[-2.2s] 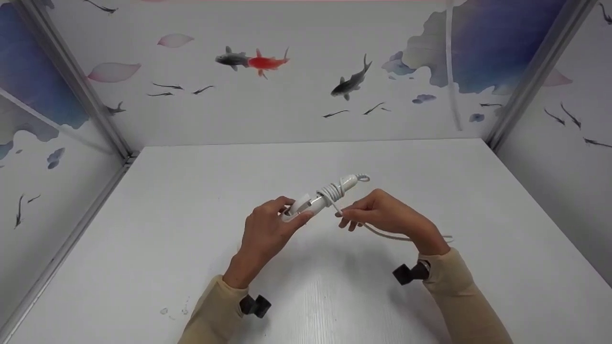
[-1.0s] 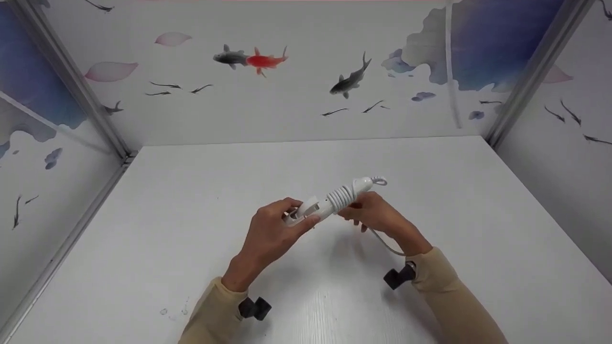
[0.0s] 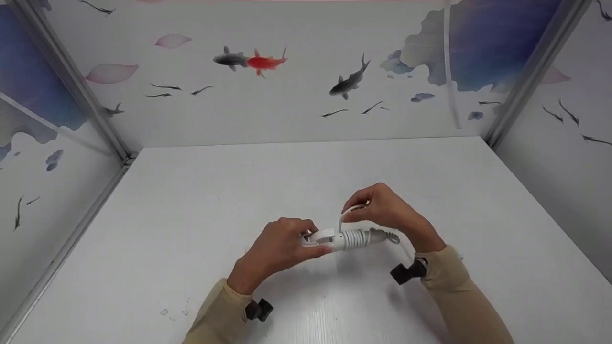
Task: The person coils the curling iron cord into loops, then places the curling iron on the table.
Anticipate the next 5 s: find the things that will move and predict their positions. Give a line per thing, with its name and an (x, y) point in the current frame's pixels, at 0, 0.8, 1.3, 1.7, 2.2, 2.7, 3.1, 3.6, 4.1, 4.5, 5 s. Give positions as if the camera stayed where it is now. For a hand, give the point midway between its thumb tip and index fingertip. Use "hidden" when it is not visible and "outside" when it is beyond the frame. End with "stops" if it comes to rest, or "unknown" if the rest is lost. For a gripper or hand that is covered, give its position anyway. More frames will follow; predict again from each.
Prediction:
white curling iron with cord: (333, 242) (322, 222) (307, 198) (303, 195) (312, 203) (326, 227) (329, 254) (328, 253) (318, 229) (312, 213) (307, 198)
left hand: (327, 244) (318, 227) (301, 208) (298, 205) (309, 211) (319, 236) (322, 256) (319, 255) (312, 235) (306, 221) (303, 208)
right hand: (348, 216) (339, 208) (356, 199) (351, 215) (347, 222) (359, 216) (352, 225) (349, 223) (343, 223) (340, 226) (342, 218)

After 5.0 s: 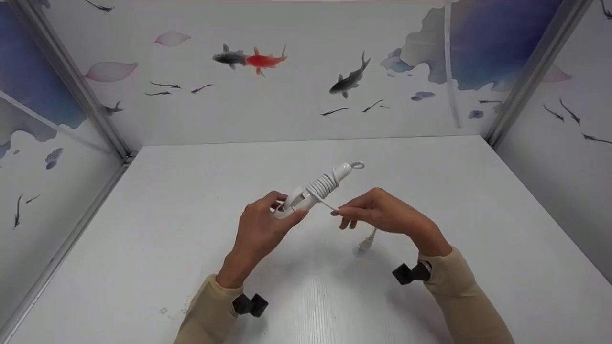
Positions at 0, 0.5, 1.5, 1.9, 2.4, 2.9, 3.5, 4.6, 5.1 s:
white curling iron with cord: (306, 197) (302, 190) (323, 232) (326, 255) (323, 263) (325, 271) (328, 273) (304, 204) (302, 204)
left hand: (303, 207) (301, 200) (319, 237) (321, 258) (316, 266) (316, 273) (320, 274) (301, 215) (302, 212)
right hand: (341, 217) (349, 212) (352, 213) (347, 214) (345, 217) (338, 221) (336, 214) (335, 221) (335, 232)

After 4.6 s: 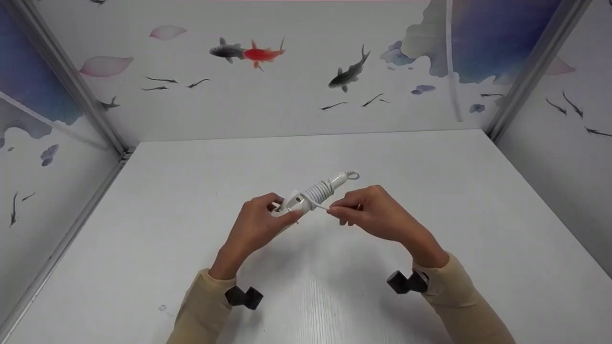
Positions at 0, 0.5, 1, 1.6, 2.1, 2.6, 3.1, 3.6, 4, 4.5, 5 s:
white curling iron with cord: (303, 201) (301, 201) (312, 215) (323, 251) (322, 257) (325, 236) (333, 229) (331, 226) (329, 224) stops
left hand: (300, 212) (301, 209) (311, 222) (318, 254) (317, 258) (322, 242) (331, 233) (328, 229) (327, 227) (327, 225) (326, 222)
right hand: (335, 217) (334, 228) (332, 228) (339, 240) (341, 237) (336, 214) (341, 209) (340, 207) (337, 215) (338, 214) (338, 207)

